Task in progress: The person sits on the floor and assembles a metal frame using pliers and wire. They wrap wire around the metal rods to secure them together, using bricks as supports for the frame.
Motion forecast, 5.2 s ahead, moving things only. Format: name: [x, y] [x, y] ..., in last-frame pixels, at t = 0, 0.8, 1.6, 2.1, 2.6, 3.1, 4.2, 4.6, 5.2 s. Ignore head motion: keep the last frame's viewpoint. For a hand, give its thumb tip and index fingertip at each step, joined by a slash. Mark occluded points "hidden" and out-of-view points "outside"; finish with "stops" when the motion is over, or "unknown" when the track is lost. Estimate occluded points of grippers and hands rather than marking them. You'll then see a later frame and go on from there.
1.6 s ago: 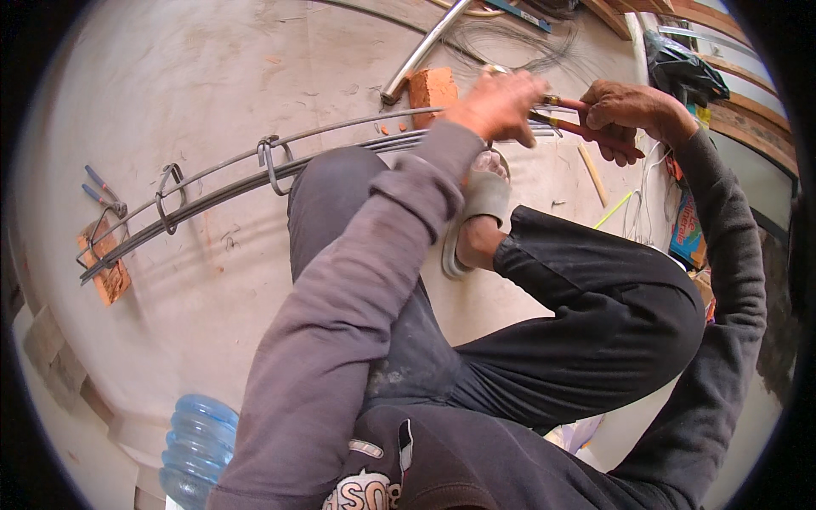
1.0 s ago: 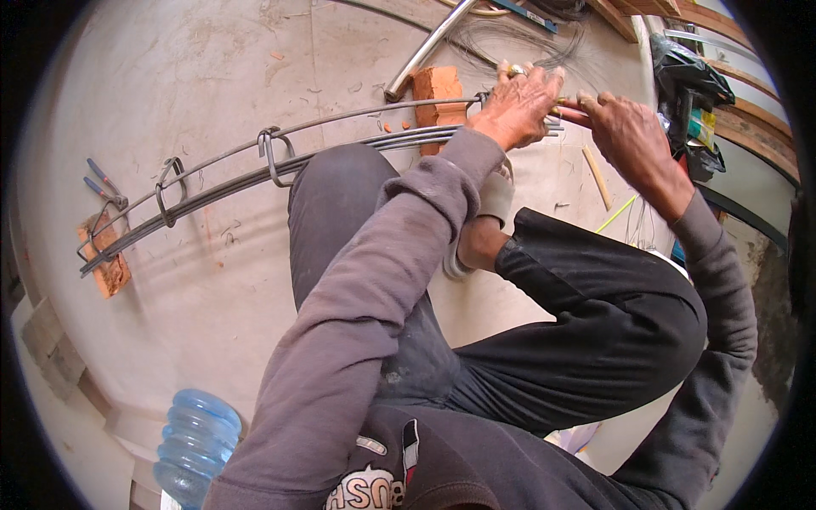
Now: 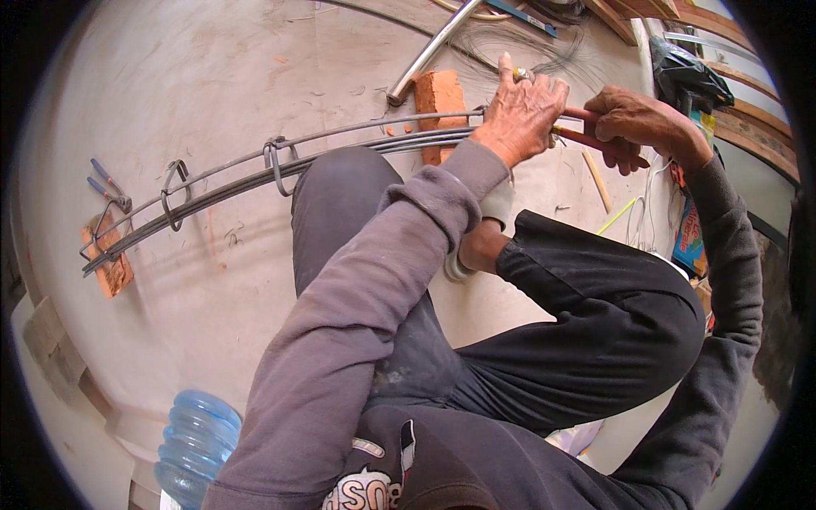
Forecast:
red-handled pliers: [569, 125] [550, 124] [550, 145] [517, 115] [509, 121] [581, 189] [530, 193] stops
steel rebar frame with stirrups: [278, 163] [276, 163] [278, 165] [275, 165] [275, 165] [290, 162] [281, 165] [286, 166] [305, 153]
left hand: [543, 121]/[555, 93] [477, 87]/[489, 65] [464, 82]/[459, 77] [446, 93]/[443, 88] [448, 95]/[442, 91] [502, 94]/[462, 93] [454, 67]/[435, 60] [167, 220]/[167, 222] [139, 214]/[146, 206]
right hand: [606, 134]/[602, 139] [608, 149]/[596, 145] [564, 204]/[544, 167] [553, 167]/[532, 133] [547, 174]/[527, 150] [563, 222]/[572, 207] [573, 178]/[578, 163] [532, 141]/[516, 121] [499, 136]/[478, 113]

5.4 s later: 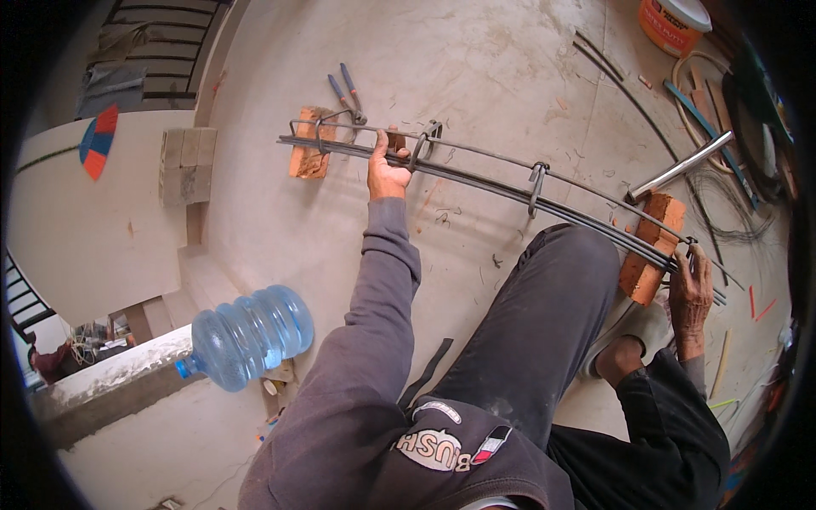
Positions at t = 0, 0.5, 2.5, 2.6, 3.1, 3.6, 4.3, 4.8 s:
steel rebar frame with stirrups: [535, 190] [529, 188] [520, 189] [519, 188] [524, 191] [535, 183] [535, 184] [530, 175]
left hand: [378, 131]/[383, 131] [376, 129]/[377, 131] [371, 152]/[372, 151] [371, 153]/[372, 151] [375, 154]/[378, 158] [373, 122]/[372, 131] stops
right hand: [686, 274]/[683, 246] [702, 245]/[700, 229] [696, 273]/[695, 273] [696, 273]/[696, 273] [701, 270]/[702, 265] [697, 200]/[686, 192] [585, 183]/[592, 186] [578, 177]/[587, 180]

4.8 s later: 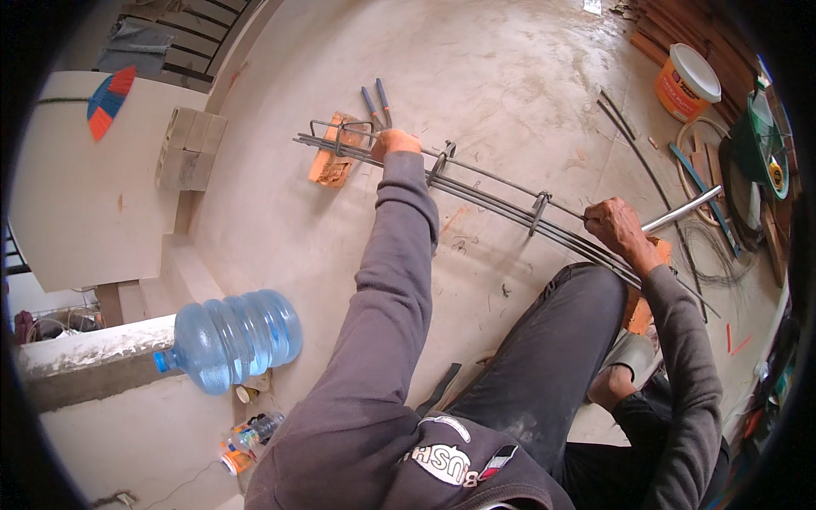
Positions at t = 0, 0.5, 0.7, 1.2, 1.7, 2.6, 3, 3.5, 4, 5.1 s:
left hand: [400, 139]/[395, 143] [385, 135]/[394, 135] [387, 135]/[397, 131] [397, 136]/[397, 139] [409, 151]/[415, 152] [417, 149]/[417, 152] [406, 148]/[419, 154] [410, 160]/[414, 165] [428, 172]/[431, 174] [415, 168]/[419, 173]

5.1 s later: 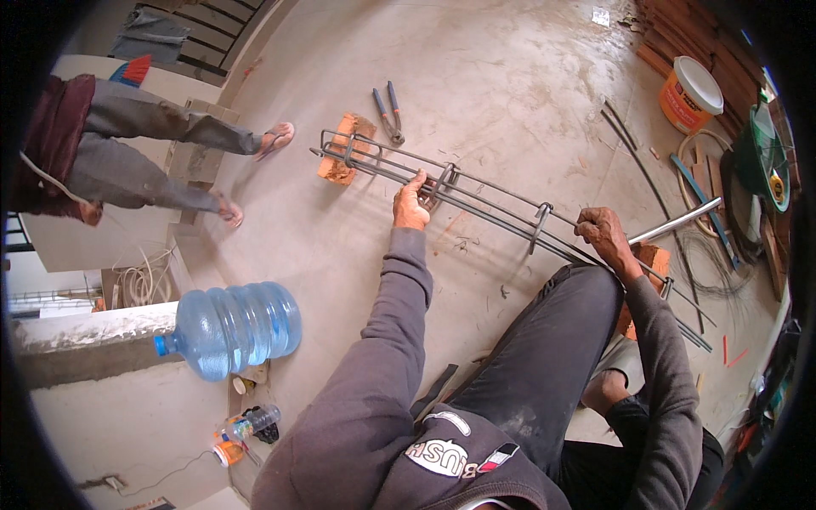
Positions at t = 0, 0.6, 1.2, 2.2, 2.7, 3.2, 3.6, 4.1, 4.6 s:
left hand: [420, 169]/[424, 174] [415, 171]/[423, 173] [415, 179]/[416, 181] [412, 178]/[416, 178] [414, 181]/[417, 184] [394, 175]/[390, 174] [444, 168]/[440, 178] stops
right hand: [584, 226]/[583, 231] [593, 248]/[591, 246] [588, 241]/[593, 244] [585, 235]/[591, 240] [587, 223]/[588, 222] [583, 228]/[584, 234] [582, 227]/[584, 234] [580, 227]/[579, 230] [581, 232]/[581, 228]

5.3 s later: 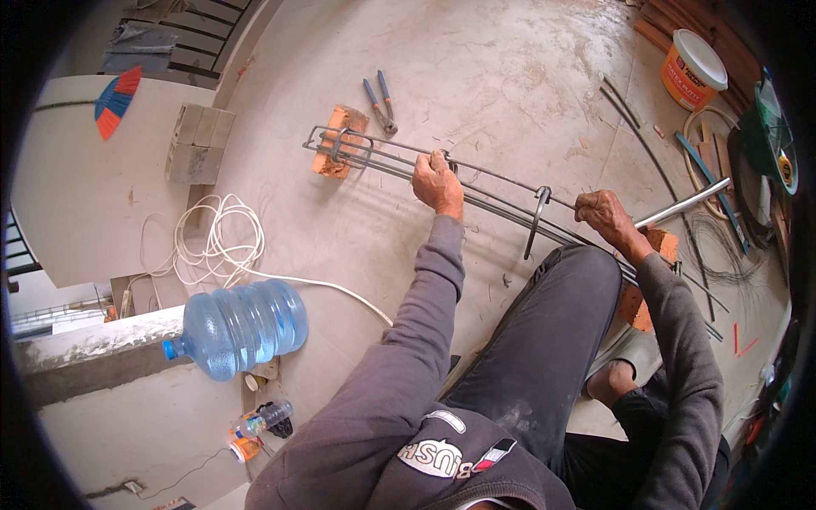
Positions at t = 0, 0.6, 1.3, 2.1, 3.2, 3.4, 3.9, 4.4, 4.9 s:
steel rebar frame with stirrups: [537, 217] [538, 213] [539, 211] [538, 210] [537, 209] [485, 196] [516, 207] [513, 209] [475, 201]
left hand: [437, 149]/[439, 166] [438, 149]/[439, 165] [442, 144]/[439, 159] [439, 145]/[431, 149] [403, 161]/[401, 150] [375, 160]/[376, 155] [377, 161]/[386, 162] [366, 155]/[368, 153] [367, 153]/[370, 152]
right hand: [582, 212]/[586, 216] [582, 213]/[582, 225] [584, 211]/[583, 217] [585, 208]/[580, 214] [578, 208]/[582, 213] [599, 176]/[599, 177] [681, 317]/[683, 310] [675, 306]/[681, 304] [633, 332]/[632, 322]

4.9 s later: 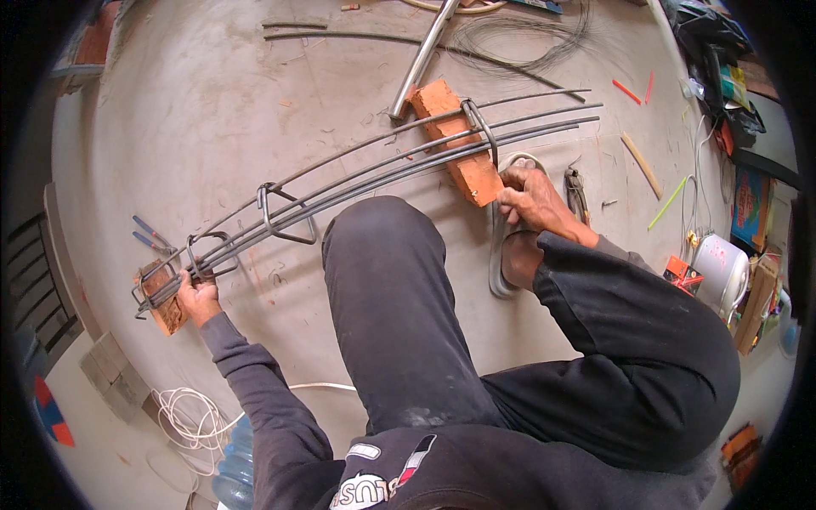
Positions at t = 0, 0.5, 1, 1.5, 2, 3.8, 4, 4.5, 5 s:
orange brick: [456, 143] [448, 146] [442, 145] stops
left hand: [180, 270]/[183, 265] [181, 269]/[183, 263] [183, 272]/[187, 264] [184, 270]/[189, 263] [185, 275]/[188, 270] [201, 271]/[206, 267] [202, 272]/[207, 269] [196, 270]/[205, 270] [202, 269]/[209, 268]
right hand: [506, 199]/[499, 188] [481, 221]/[467, 198] [496, 86]/[489, 72] [436, 88]/[429, 81] [466, 77]/[461, 68] [546, 117]/[537, 96] [544, 111]/[534, 96] [542, 103]/[541, 101] [540, 103]/[545, 102]

